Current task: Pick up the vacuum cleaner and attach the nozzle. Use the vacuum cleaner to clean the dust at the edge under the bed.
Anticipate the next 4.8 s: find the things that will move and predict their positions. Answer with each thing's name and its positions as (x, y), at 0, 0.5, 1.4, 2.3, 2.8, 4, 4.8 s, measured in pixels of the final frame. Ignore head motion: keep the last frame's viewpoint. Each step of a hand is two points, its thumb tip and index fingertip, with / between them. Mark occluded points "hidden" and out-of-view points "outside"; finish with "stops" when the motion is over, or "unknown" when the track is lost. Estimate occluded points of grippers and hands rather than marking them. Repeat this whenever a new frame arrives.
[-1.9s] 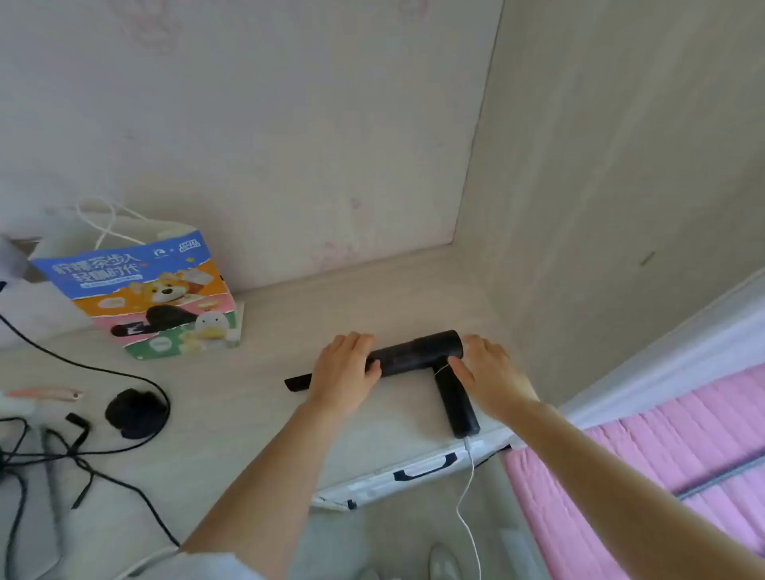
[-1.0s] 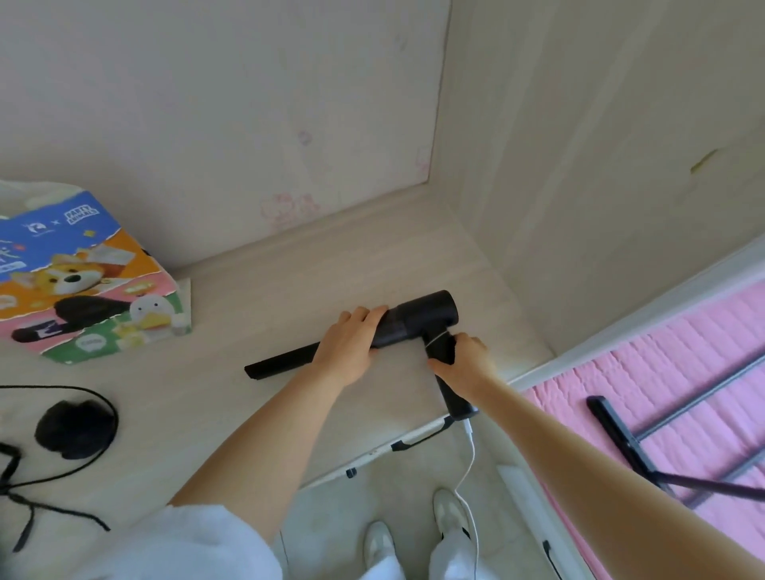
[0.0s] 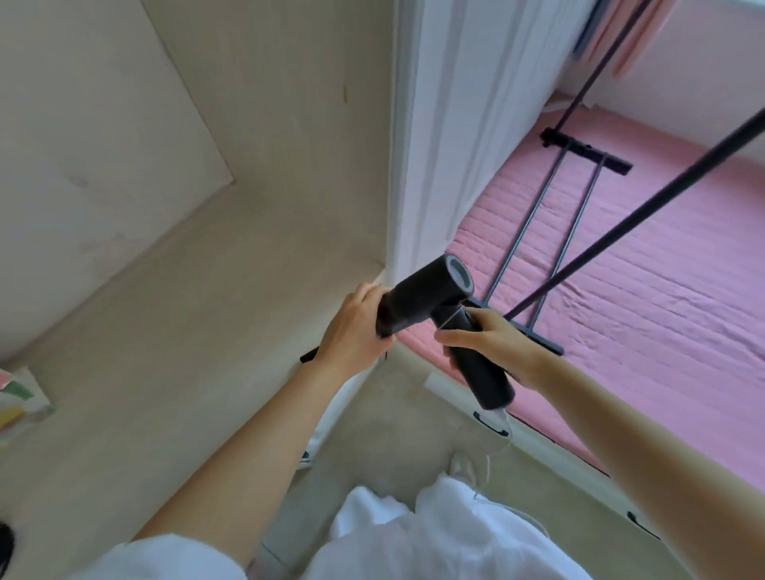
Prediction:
black handheld vacuum cleaner: (424, 299) (522, 299) (467, 352) (431, 387) (423, 399) (417, 389) (420, 383)
left hand: (383, 331)/(390, 301) (490, 334)/(486, 309) (440, 373)/(450, 347) (433, 353)/(433, 338) stops
right hand: (435, 340)/(442, 339) (562, 309)/(543, 331) (469, 358)/(482, 370) (431, 396)/(429, 386) (420, 409)/(423, 405) (415, 398)/(417, 387) (417, 391)/(423, 379)

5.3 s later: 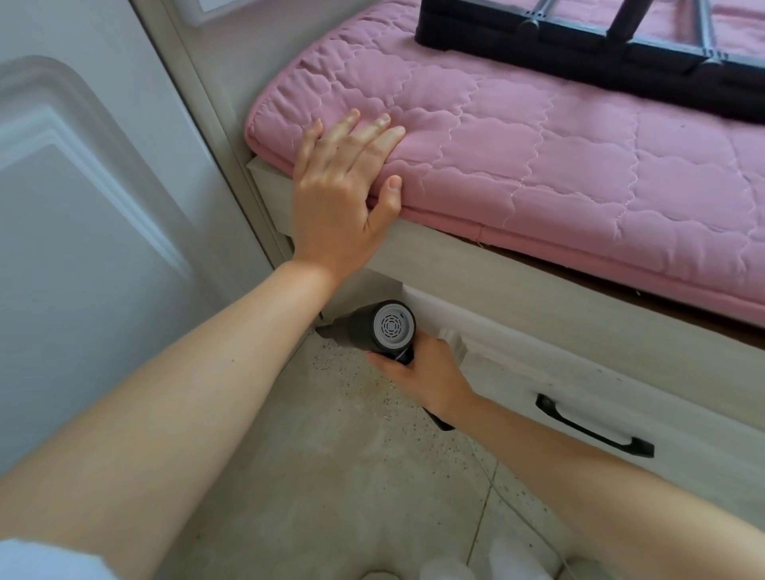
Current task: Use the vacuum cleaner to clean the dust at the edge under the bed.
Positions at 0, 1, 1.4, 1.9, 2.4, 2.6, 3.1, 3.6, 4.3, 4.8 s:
black handheld vacuum cleaner: (377, 331) (396, 325) (386, 331) (372, 348) (355, 374) (350, 384) (356, 389) (351, 424) (339, 401) (384, 391)
right hand: (369, 352)/(386, 323) (386, 347)/(402, 325) (377, 353)/(392, 321) (369, 375)/(376, 344) (351, 401)/(357, 366) (342, 413)/(349, 373) (350, 420)/(356, 383) (355, 455)/(353, 421) (337, 432)/(342, 395) (382, 421)/(383, 386)

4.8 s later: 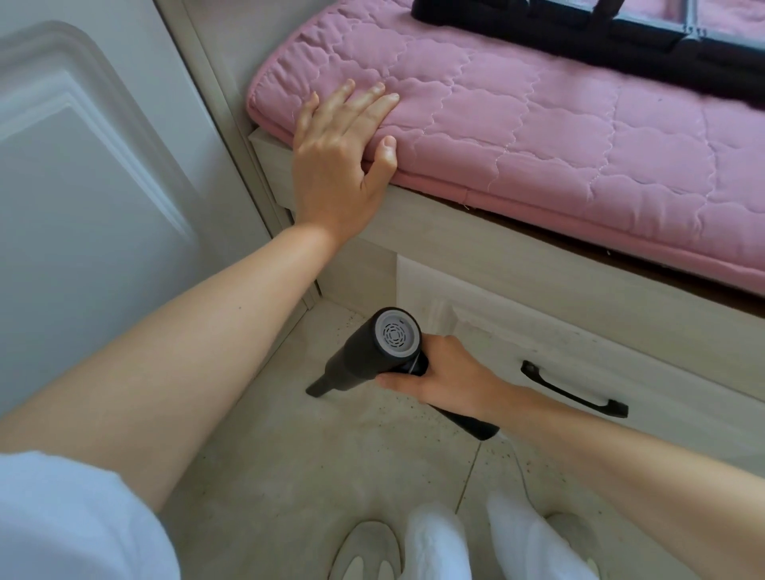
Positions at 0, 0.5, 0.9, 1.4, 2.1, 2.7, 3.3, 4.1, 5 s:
black handheld vacuum cleaner: (378, 352) (396, 391) (399, 361) (395, 334) (398, 314) (400, 309) (404, 308) (419, 311) (403, 322)
left hand: (380, 131)/(386, 94) (394, 125)/(399, 86) (422, 136)/(431, 96) stops
right hand: (375, 378)/(376, 348) (403, 416)/(393, 379) (400, 389)/(396, 353) (392, 362)/(395, 326) (392, 338)/(402, 304) (392, 330)/(409, 296) (395, 331)/(413, 295) (411, 337)/(423, 302) (396, 348)/(404, 313)

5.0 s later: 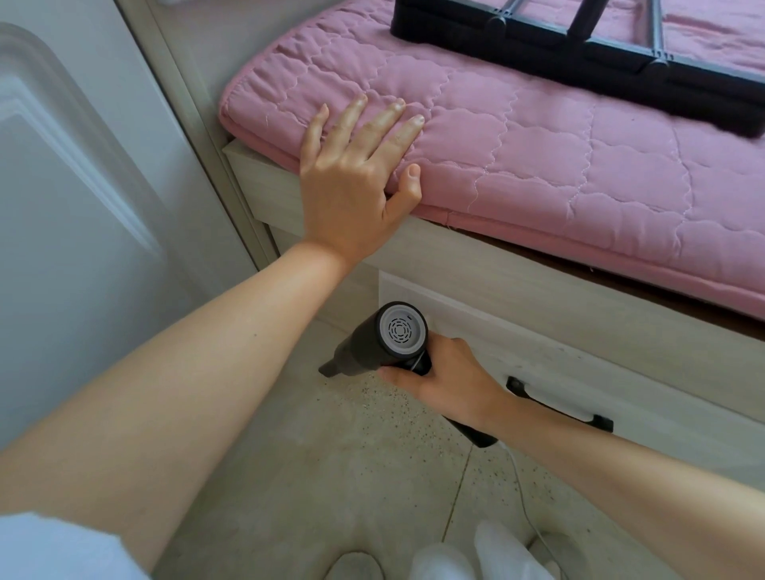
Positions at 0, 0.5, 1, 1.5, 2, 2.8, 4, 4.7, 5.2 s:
black handheld vacuum cleaner: (386, 341) (385, 342) (390, 385) (422, 402) (431, 408) (425, 370) (422, 348) (458, 359) (453, 370)
left hand: (401, 152)/(408, 113) (402, 152)/(409, 113) (439, 163)/(450, 118) (454, 175)/(462, 132) (457, 175)/(464, 133) (463, 178)/(464, 133) (461, 176)/(462, 132) (458, 174)/(463, 132) (463, 178)/(464, 132)
right hand: (378, 368)/(387, 330) (376, 370)/(387, 332) (390, 414)/(394, 390) (422, 433)/(419, 402) (437, 442)/(429, 403) (420, 398)/(421, 358) (413, 376)/(431, 335) (451, 389)/(461, 344) (449, 401)/(453, 360)

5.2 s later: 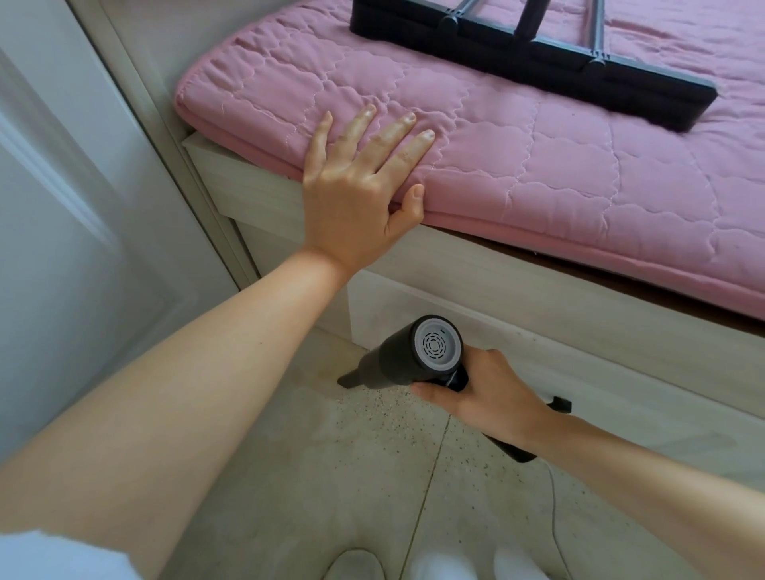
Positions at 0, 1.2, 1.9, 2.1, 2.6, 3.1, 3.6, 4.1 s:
black handheld vacuum cleaner: (416, 356) (408, 369) (424, 401) (424, 400) (426, 402) (456, 415) (471, 424) (456, 406)
left hand: (416, 167)/(418, 125) (412, 166)/(415, 125) (408, 166)/(415, 125) (409, 167)/(416, 126) (409, 168)/(416, 126) (414, 164)/(423, 127) (451, 177)/(459, 137) (451, 179)/(459, 138)
right hand: (411, 385)/(417, 347) (404, 400)/(411, 367) (429, 433)/(425, 398) (430, 433)/(424, 396) (437, 434)/(427, 393) (470, 447)/(454, 401) (485, 452)/(473, 417) (465, 442)/(455, 394)

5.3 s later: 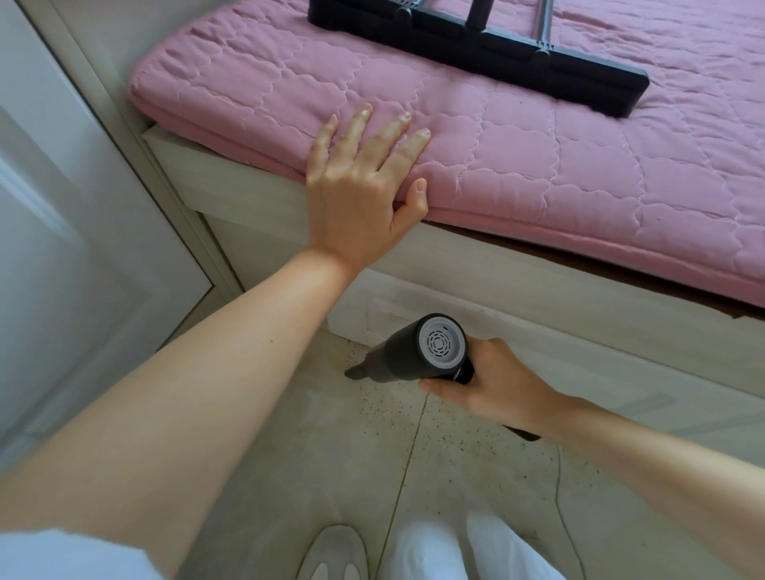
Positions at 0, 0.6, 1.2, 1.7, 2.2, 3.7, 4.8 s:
black handheld vacuum cleaner: (418, 350) (407, 343) (378, 348) (373, 346) (433, 345) (441, 368) (453, 380)
left hand: (409, 165)/(412, 125) (409, 164)/(410, 124) (411, 167)/(409, 126) (407, 165)/(407, 124) (409, 165)/(409, 125) (406, 166)/(410, 128) (429, 175)/(436, 134)
right hand: (419, 382)/(420, 342) (408, 372)/(410, 322) (376, 375)/(385, 334) (370, 373)/(381, 332) (430, 376)/(437, 334) (439, 399)/(451, 383) (456, 413)/(458, 385)

